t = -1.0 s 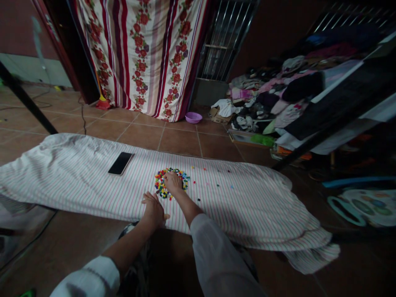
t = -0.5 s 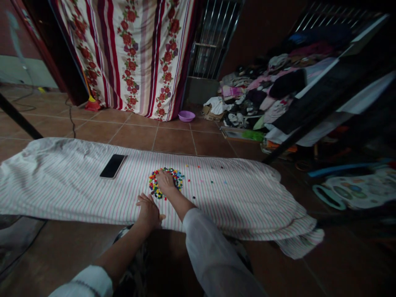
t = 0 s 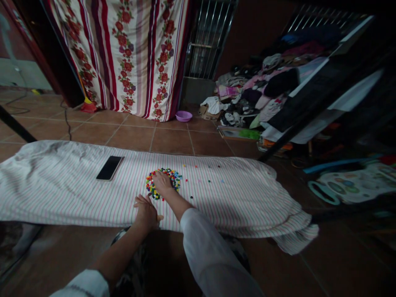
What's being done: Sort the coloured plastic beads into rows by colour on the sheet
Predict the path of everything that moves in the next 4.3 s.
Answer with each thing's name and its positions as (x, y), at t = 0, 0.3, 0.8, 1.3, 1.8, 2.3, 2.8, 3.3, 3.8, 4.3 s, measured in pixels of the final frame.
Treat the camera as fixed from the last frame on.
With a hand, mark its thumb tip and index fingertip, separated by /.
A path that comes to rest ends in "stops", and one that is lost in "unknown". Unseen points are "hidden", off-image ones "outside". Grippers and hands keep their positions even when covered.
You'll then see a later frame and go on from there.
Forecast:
grey bead: hidden hidden hidden hidden hidden hidden hidden hidden (180, 169) (195, 169)
right hand: (155, 181)/(153, 179) (157, 179)/(155, 178) (162, 178)/(157, 178) (163, 177)/(158, 177) (159, 175)/(158, 177) (159, 175)/(158, 176) (157, 176)/(155, 176) (157, 177)/(153, 176) (179, 172)/(177, 170) (196, 170)/(194, 168)

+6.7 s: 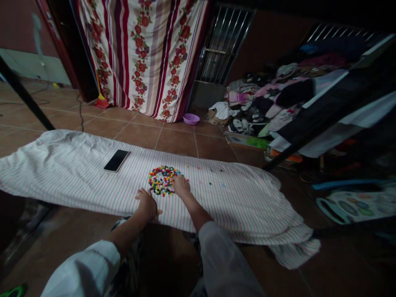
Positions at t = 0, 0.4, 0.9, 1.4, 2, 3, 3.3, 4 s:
right hand: (173, 181)/(172, 182) (172, 181)/(170, 181) (172, 182)/(170, 180) (171, 181)/(169, 178) (170, 181)/(169, 176) (172, 168)/(169, 168) stops

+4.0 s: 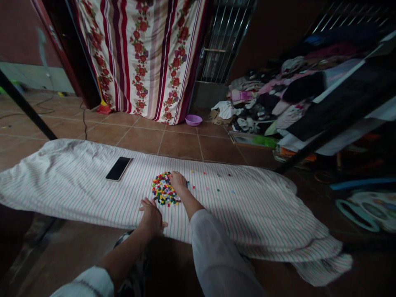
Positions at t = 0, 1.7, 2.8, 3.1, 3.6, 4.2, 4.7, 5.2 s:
left hand: (165, 223)/(155, 202) (166, 222)/(155, 204) (166, 223)/(156, 207) (167, 224)/(158, 214) (167, 224)/(157, 210) (172, 223)/(159, 207) (167, 224)/(157, 207) (166, 224)/(155, 207)
right hand: (173, 176)/(171, 177) (215, 210)/(209, 208) (218, 211)/(213, 207) (218, 211)/(213, 206) (210, 205)/(206, 199) (167, 199)/(159, 196) (165, 194)/(159, 192) (159, 188)/(159, 189)

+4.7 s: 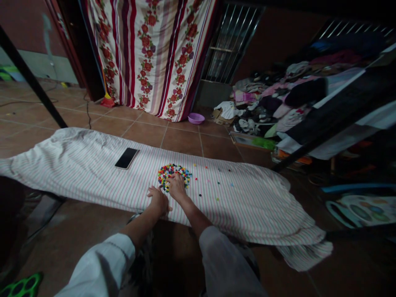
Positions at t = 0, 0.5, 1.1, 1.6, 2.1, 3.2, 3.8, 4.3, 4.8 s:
white bead: hidden hidden hidden hidden (167, 175) (234, 200) (232, 202) (234, 202) hidden
left hand: (172, 209)/(162, 194) (171, 209)/(160, 194) (170, 208)/(161, 196) (170, 208)/(162, 195) (171, 208)/(162, 196) (173, 209)/(163, 205) (170, 209)/(160, 201) (171, 209)/(160, 201) (172, 209)/(163, 201)

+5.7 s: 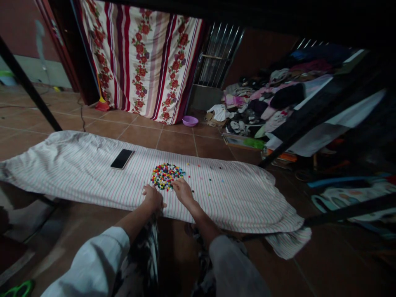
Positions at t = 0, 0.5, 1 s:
right hand: (175, 185)/(171, 184) (169, 179)/(168, 181) (169, 179)/(167, 179)

